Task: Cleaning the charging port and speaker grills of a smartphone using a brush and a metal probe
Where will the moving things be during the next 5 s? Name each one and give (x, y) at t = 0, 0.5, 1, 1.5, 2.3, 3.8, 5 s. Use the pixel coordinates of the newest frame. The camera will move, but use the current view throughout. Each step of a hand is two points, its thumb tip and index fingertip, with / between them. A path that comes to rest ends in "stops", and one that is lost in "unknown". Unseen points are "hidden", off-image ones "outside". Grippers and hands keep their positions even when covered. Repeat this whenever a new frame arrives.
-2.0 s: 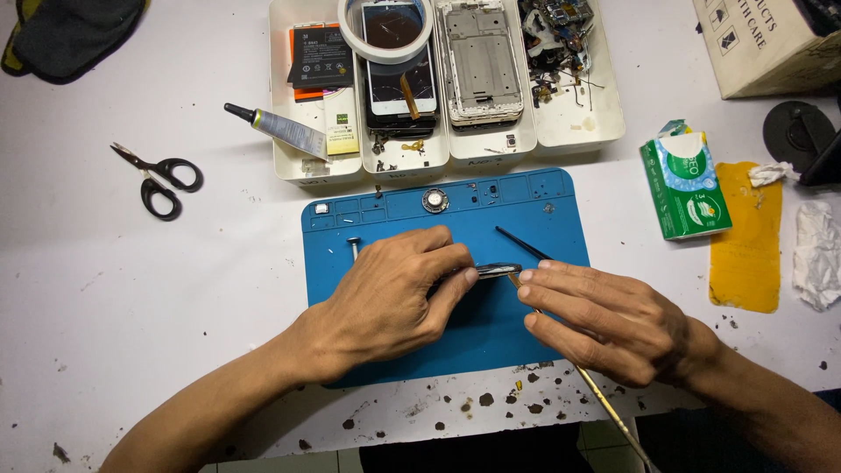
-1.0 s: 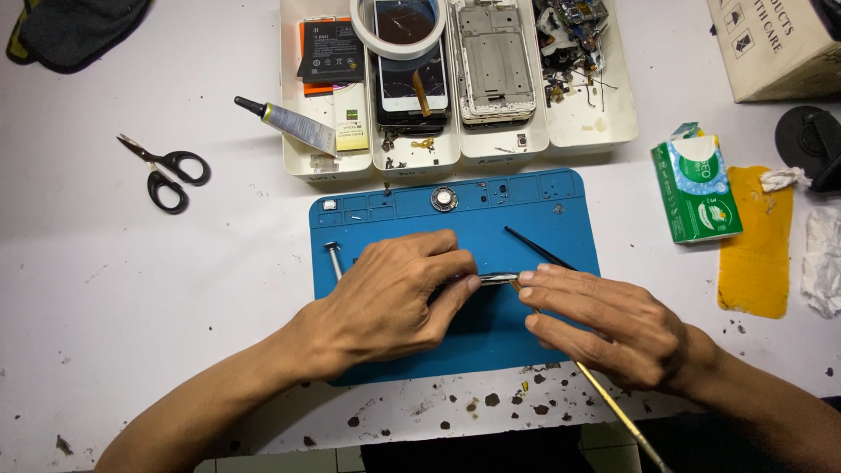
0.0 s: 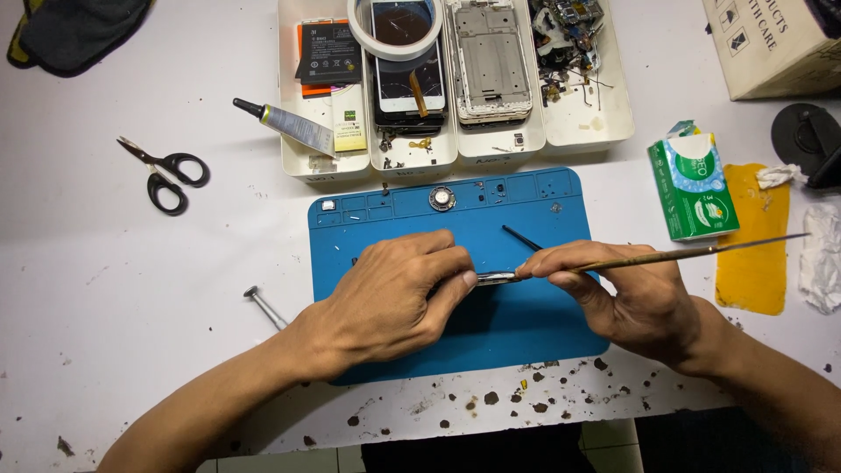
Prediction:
long gold metal pry tool: (653, 258) (654, 258) (632, 205) (665, 239) (638, 318) (575, 353) (645, 378)
silver precision screwdriver: (269, 310) (215, 358) (273, 408) stops
right hand: (556, 280)/(538, 264) (554, 281)/(538, 263) (554, 252)/(530, 255) (568, 275)/(545, 251) (665, 405)/(629, 340) (594, 405)/(580, 370) (610, 377)/(569, 334)

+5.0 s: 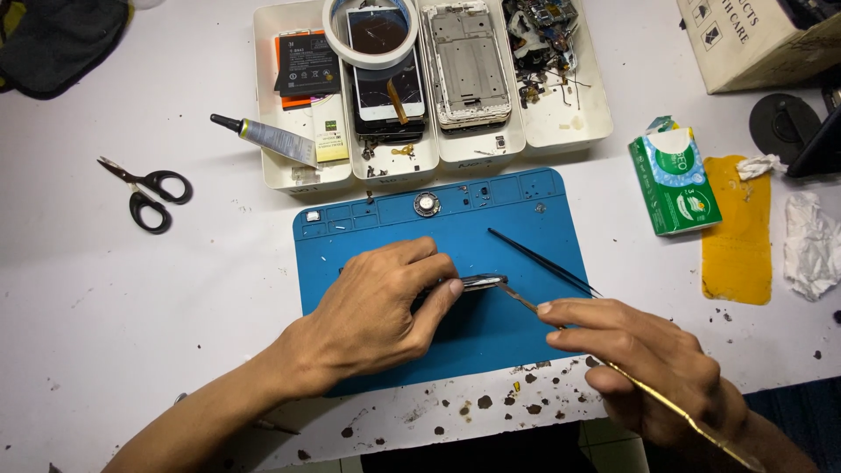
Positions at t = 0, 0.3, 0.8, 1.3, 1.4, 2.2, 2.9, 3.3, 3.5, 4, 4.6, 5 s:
dark smartphone: (476, 282) (474, 282) (475, 281) (464, 283) (461, 283) (427, 295) stops
long gold metal pry tool: (628, 377) (651, 320) (643, 253) (641, 265) (637, 271) (618, 281) (632, 281) (635, 280) (634, 280) (637, 287) (640, 290) (643, 292)
small black-handled metal probe: hidden hidden hidden hidden hidden (332, 310) (332, 315) (332, 317) (291, 344) (424, 346) (427, 337) (426, 333)
left hand: (456, 286)/(448, 290) (456, 285)/(448, 289) (454, 283)/(448, 288) (447, 265)/(420, 299) (446, 264)/(424, 296) (249, 347)/(266, 330) (325, 297)/(353, 288) (293, 311)/(314, 306) (279, 361)/(274, 346) (415, 363)/(417, 361) (417, 352)/(421, 350) (416, 351)/(421, 346)
right hand: (594, 378)/(553, 336) (609, 317)/(558, 305) (576, 266)/(529, 273) (562, 275)/(517, 282) (562, 278)/(517, 284) (565, 283)/(528, 284) (565, 286)/(525, 286) (565, 284)/(522, 284) (564, 284)/(522, 284) (565, 290)/(522, 289) stops

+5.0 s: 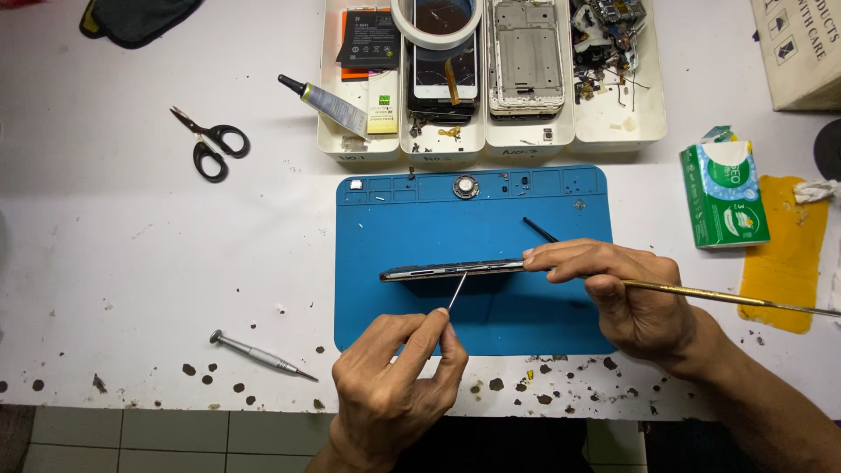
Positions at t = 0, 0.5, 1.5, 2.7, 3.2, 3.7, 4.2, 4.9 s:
dark smartphone: (453, 271) (454, 269) (454, 262) (454, 253) (453, 263) (465, 264) (472, 264) (453, 261)
long gold metal pry tool: (675, 289) (678, 294) (673, 304) (664, 319) stops
small black-handled metal probe: (451, 304) (456, 295) (464, 281) (473, 262) (470, 272) hidden hidden (443, 328)
left hand: (440, 318)/(446, 312) (443, 310)/(454, 307) (463, 298)/(464, 298) (492, 302)/(486, 289) (489, 302)/(482, 297) (478, 293)/(477, 282) (459, 281)/(474, 270) (420, 322)/(444, 309)
right hand: (596, 281)/(550, 276) (597, 281)/(551, 276) (594, 289)/(547, 283) (564, 295)/(547, 285) (552, 308)/(542, 291) stops

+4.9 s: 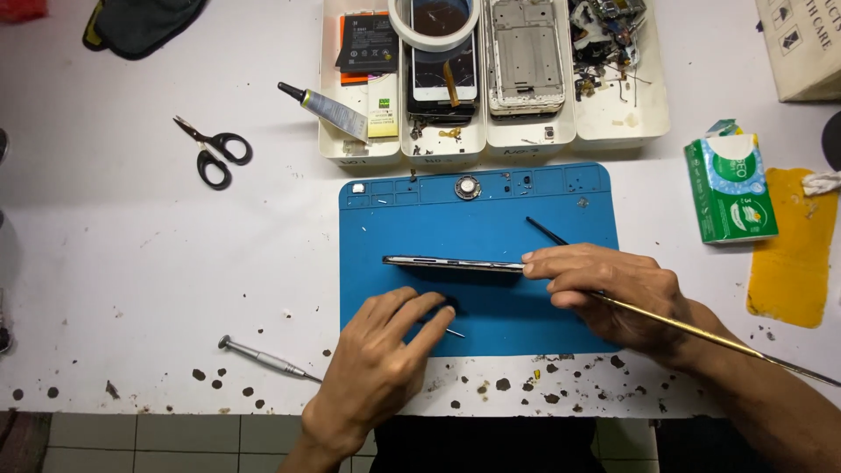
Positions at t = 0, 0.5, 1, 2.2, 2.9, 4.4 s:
dark smartphone: (456, 264) (454, 265) (459, 264) (463, 262) (483, 270) (475, 269)
long gold metal pry tool: (674, 323) (673, 325) (670, 337) (670, 339) (665, 351) (665, 326)
small black-handled metal probe: (448, 330) (442, 336) (459, 287) (468, 270) hidden hidden
left hand: (425, 325)/(449, 311) (424, 332)/(431, 329) (448, 300)/(449, 297) (446, 276)/(457, 271) (456, 286)/(464, 287) (458, 286)/(455, 290)
right hand: (557, 304)/(549, 290) (557, 307)/(549, 292) (559, 309)/(552, 296) (558, 308)/(555, 297) (548, 310)/(546, 292) (550, 299)/(536, 277)

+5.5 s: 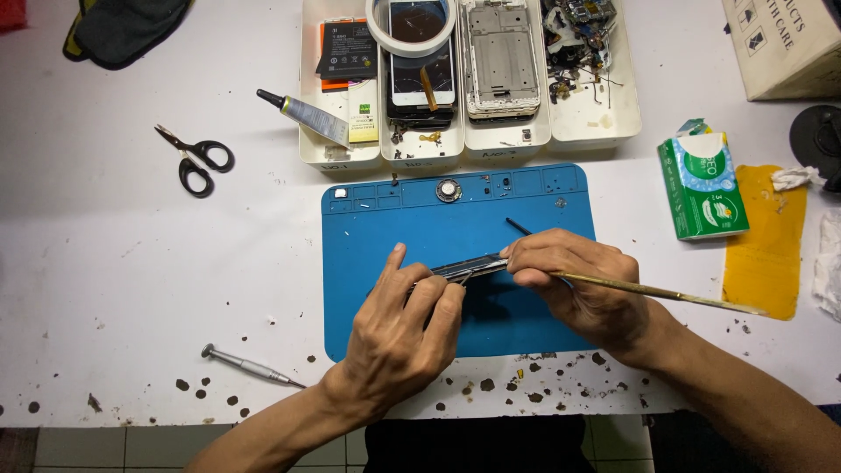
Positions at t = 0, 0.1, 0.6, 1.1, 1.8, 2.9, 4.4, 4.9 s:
dark smartphone: (453, 272) (452, 273) (455, 272) (468, 267) (438, 275) (437, 274) (471, 259) (486, 256)
long gold metal pry tool: (628, 286) (630, 290) (626, 307) (630, 318) (631, 325) (633, 316) (620, 339) (681, 279)
silver precision screwdriver: (252, 367) (252, 367) (252, 367) (252, 367) (264, 374) (290, 183) (299, 219) (299, 219)
small black-handled metal probe: (467, 279) (469, 279) hidden hidden (450, 297) (450, 297) (447, 294) (461, 298)
left hand: (449, 285)/(456, 291) (449, 286)/(458, 292) (460, 282)/(470, 283) (457, 282)/(467, 283) (259, 342)/(222, 335) (318, 207)/(322, 190) (450, 277)/(469, 263) (464, 268)/(485, 256)
right hand: (520, 278)/(511, 268) (519, 281)/(513, 269) (520, 292)/(514, 276) (528, 294)/(511, 273) (528, 297)/(512, 276) (517, 282)/(501, 271) (519, 277)/(512, 259) (546, 251)/(534, 248)

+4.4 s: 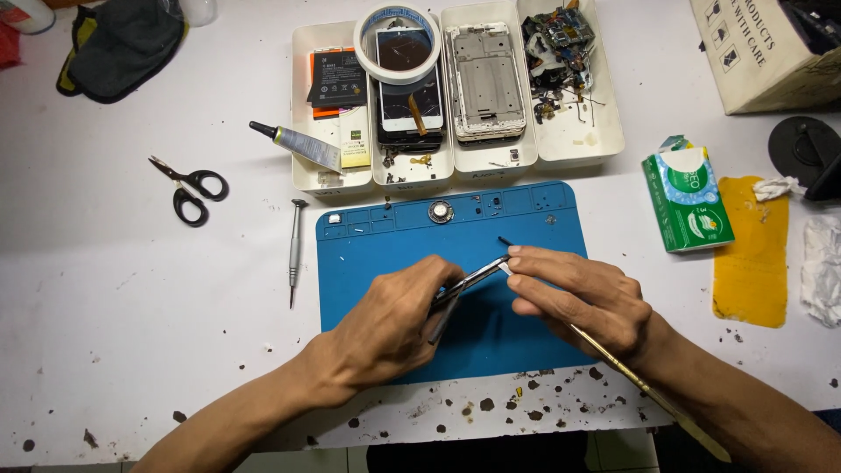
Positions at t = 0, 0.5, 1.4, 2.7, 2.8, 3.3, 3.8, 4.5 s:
dark smartphone: (465, 284) (479, 281) (480, 276) (494, 292) stops
long gold metal pry tool: (614, 361) (668, 301) (656, 225) (630, 244) (635, 253) (699, 357) (668, 371) (596, 400)
small black-handled metal probe: (443, 319) (457, 323) (448, 313) (451, 344) (451, 344) (448, 345) (445, 340) (449, 347)
left hand: (445, 301)/(464, 287) (458, 291)/(479, 280) (480, 300)/(472, 276) (493, 310)/(489, 302) (492, 310)/(490, 305) (492, 313)/(485, 317) stops
right hand: (513, 301)/(504, 284) (537, 277)/(526, 273) (532, 260)/(521, 251) (527, 292)/(523, 287) (528, 296)/(522, 291) (577, 353)/(553, 324) (567, 351)/(549, 319) (527, 359)/(527, 329)

